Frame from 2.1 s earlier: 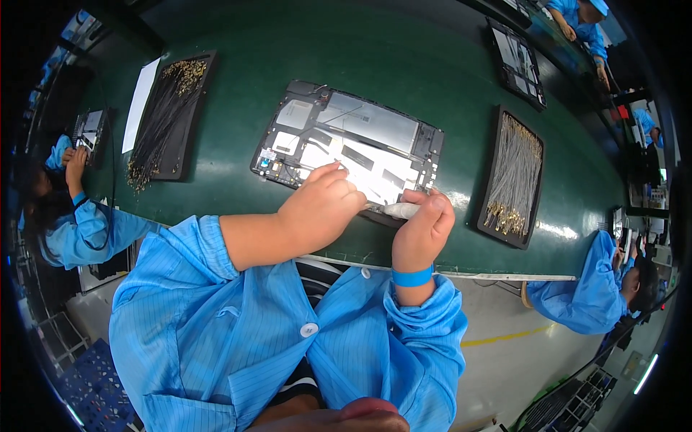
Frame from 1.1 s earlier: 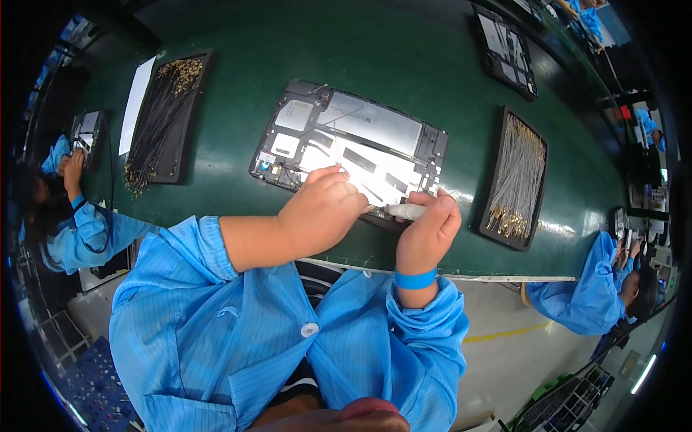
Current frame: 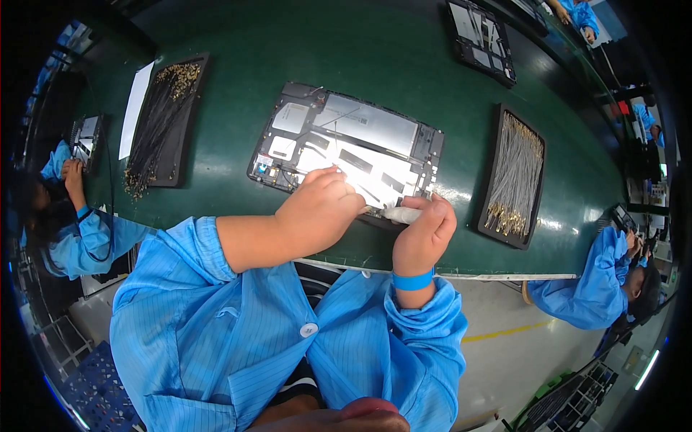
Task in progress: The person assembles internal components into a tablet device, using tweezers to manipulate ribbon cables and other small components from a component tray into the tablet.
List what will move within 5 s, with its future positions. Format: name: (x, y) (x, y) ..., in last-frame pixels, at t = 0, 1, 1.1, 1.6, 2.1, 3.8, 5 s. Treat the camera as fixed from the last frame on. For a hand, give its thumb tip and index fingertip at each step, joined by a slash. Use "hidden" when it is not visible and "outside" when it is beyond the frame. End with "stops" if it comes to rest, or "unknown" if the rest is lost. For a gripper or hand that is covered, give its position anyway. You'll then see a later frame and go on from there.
right hand: (432, 205)/(429, 194) (428, 204)/(425, 192) (428, 204)/(426, 193) (430, 205)/(428, 194) (434, 210)/(432, 196) (416, 207)/(417, 196) (439, 209)/(437, 194)

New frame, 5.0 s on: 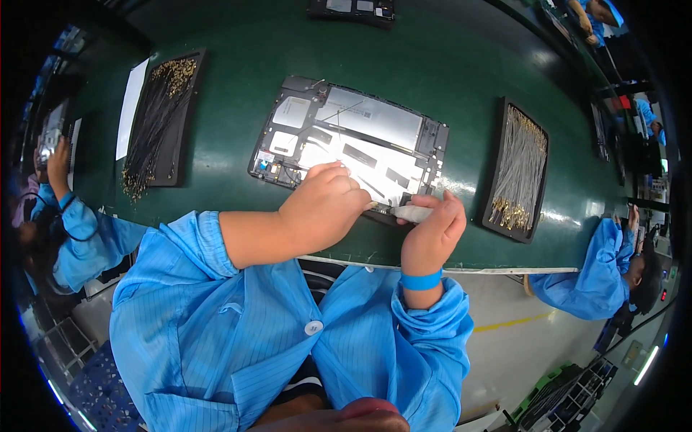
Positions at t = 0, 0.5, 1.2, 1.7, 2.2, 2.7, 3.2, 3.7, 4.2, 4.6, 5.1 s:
open tablet chassis: (350, 147) (350, 147) (350, 147) (350, 147) (348, 148) outside stops
open tablet chassis: (351, 6) (351, 6) (351, 6) (351, 6) (351, 6) (351, 6) outside (350, 154) stops
white-wrapped tweezers: (411, 214) (403, 214) (401, 215) (390, 203) (423, 260) (459, 96) (394, 169) (305, 238) (320, 219) (334, 232) (343, 266)
thin black cable with gold ends: hidden hidden hidden hidden hidden hidden hidden hidden (165, 110) (209, 156) (305, 240)
left hand: (361, 209)/(364, 203) (361, 210)/(362, 203) (358, 210)/(363, 202) (353, 205)/(361, 197) (260, 94)/(275, 106) (243, 14)/(252, 34) outside/(252, 1) (233, 82)/(227, 92) (166, 105)/(167, 112) (221, 134)/(216, 124) (299, 235)/(309, 221)
right hand: (445, 205)/(442, 189) (428, 209)/(432, 193) (423, 212)/(427, 197) (412, 180)/(404, 184) (427, 199)/(408, 215) (469, 54)/(456, 69) (403, 140)/(406, 134) (287, 243)/(284, 225) (301, 224)/(303, 209) (311, 189)/(306, 183) (329, 220)/(320, 234)

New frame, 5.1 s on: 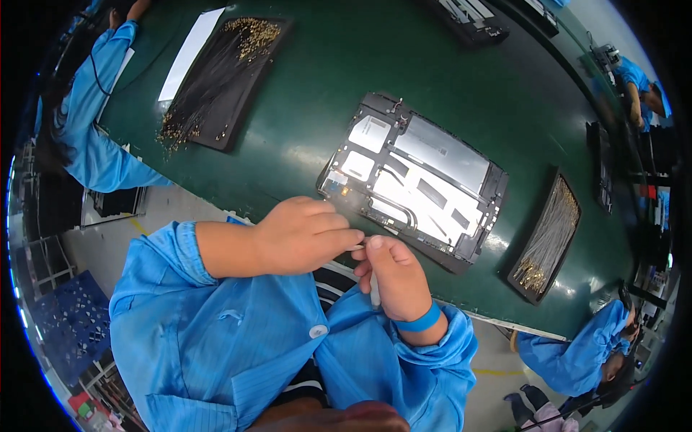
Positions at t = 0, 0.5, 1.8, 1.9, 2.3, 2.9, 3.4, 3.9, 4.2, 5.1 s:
white-wrapped tweezers: (374, 285) (411, 226) (404, 222) (403, 220) (399, 221) (410, 206) (412, 209) (389, 183) (380, 177) hidden
thin black cable with gold ends: (344, 249) (290, 192) (291, 198) (292, 196) (292, 196) (309, 207) (345, 268) (358, 230) hidden hidden
left hand: (339, 242)/(355, 233) (357, 223)/(368, 212) (356, 221)/(365, 211) (353, 220)/(365, 210) (349, 224)/(363, 212) (333, 214)/(334, 220) (332, 243)/(336, 233) (345, 231)/(351, 226) (352, 222)/(357, 219) (362, 204)/(364, 222)
right hand: (374, 237)/(358, 247) (451, 206)/(444, 192) (438, 209)/(424, 203) (433, 209)/(425, 199) (428, 210)/(413, 206) (451, 180)/(432, 182) (449, 182)/(438, 168) (378, 185)/(379, 167) (369, 179)/(375, 172) (538, 277)/(542, 279)

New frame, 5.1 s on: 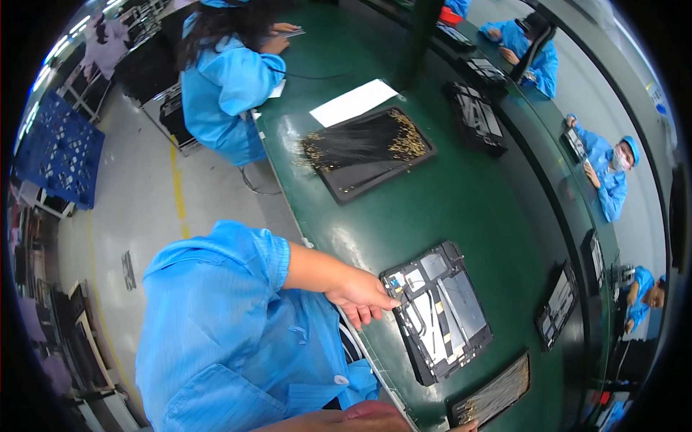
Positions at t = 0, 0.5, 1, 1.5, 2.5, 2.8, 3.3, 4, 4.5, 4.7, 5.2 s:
open tablet chassis: (438, 311) (438, 311) (438, 311) (438, 311) (438, 311) (438, 311) (433, 302) (465, 219) (457, 91) stops
open tablet chassis: (557, 305) (557, 305) (557, 305) (557, 305) (557, 305) (557, 305) (557, 305) (557, 305) (557, 305) (546, 224) (547, 222)
white-wrapped tweezers: hidden hidden (396, 371) (416, 384) (435, 362) (433, 342) (421, 396) (408, 324) (397, 332) hidden hidden
thin black cable with gold ends: hidden hidden hidden (446, 278) (446, 278) (446, 278) (426, 275) hidden hidden hidden hidden
thin gray cable with gold ends: hidden hidden (390, 349) (413, 333) (417, 339) (418, 334) hidden hidden hidden hidden hidden
left hand: (399, 303)/(383, 314) (380, 350)/(400, 344) (383, 339)/(396, 340) (399, 336)/(409, 335) (409, 340)/(418, 339) (407, 339)/(413, 336) (413, 257)/(401, 243) (456, 216)/(453, 221) (513, 203)/(499, 207) (520, 203)/(511, 208) (519, 216)/(516, 216)
right hand: (474, 416)/(474, 421) (427, 382)/(425, 377) (392, 364)/(384, 354) (447, 370)/(445, 362) (456, 374)/(461, 364) (444, 349)/(444, 346) (450, 371)/(437, 369) (433, 290)/(424, 288) (414, 297)/(408, 290) (412, 299)/(403, 293) (402, 305)/(395, 298)

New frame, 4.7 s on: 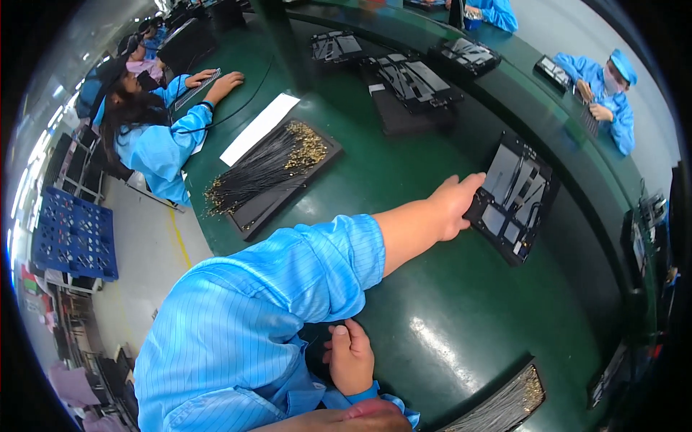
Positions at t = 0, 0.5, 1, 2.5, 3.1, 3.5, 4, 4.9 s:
open tablet chassis: (512, 197) (513, 186) (511, 186) (358, 335) stops
white-wrapped tweezers: hidden hidden hidden hidden hidden hidden (311, 378) (296, 386)
thin black cable with gold ends: hidden hidden hidden hidden (288, 172) (282, 168) (310, 333) (288, 355)
left hand: (477, 174)/(474, 182) (486, 190)/(483, 191) (483, 182)/(483, 185) (291, 165)/(288, 171) (289, 177)/(284, 181) (282, 174)/(278, 177) (289, 331)/(294, 325) (278, 350)/(286, 349)
right hand: (338, 328)/(339, 319) (334, 334)/(336, 325) (337, 338)/(334, 329) (311, 339)/(321, 331) (312, 338)/(321, 330) (313, 338)/(323, 329) (317, 350)/(329, 336) (305, 358)/(297, 361)

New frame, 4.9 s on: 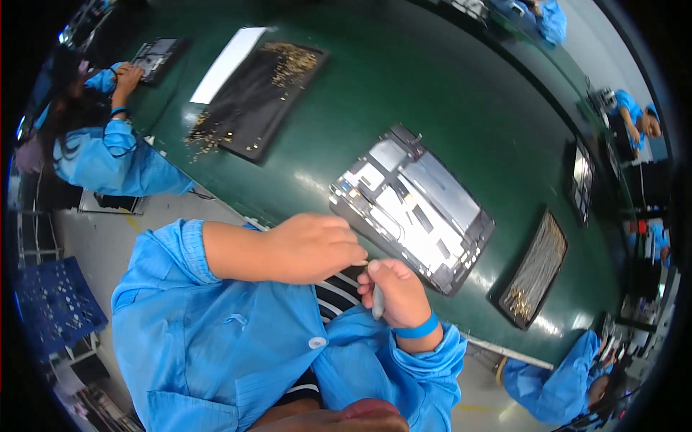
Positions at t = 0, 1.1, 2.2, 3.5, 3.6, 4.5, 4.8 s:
white-wrapped tweezers: (377, 299) (397, 231) (387, 229) hidden hidden hidden (409, 306)
thin black cable with gold ends: (361, 262) (310, 188) (340, 208) (410, 177) stops
thin gray cable with gold ends: hidden hidden hidden hidden hidden (511, 313) (371, 251)
left hand: (345, 265)/(354, 259) (357, 230)/(364, 220) (327, 197)/(329, 200) (356, 209)/(355, 233) (355, 210)/(355, 233) (364, 267)/(362, 253) (377, 292)/(384, 282)
right hand: (376, 260)/(365, 272) (420, 223)/(417, 212) (410, 195)/(401, 197) (521, 293)/(526, 296) (525, 295)/(528, 299) (505, 312)/(498, 312) (392, 300)/(385, 298)

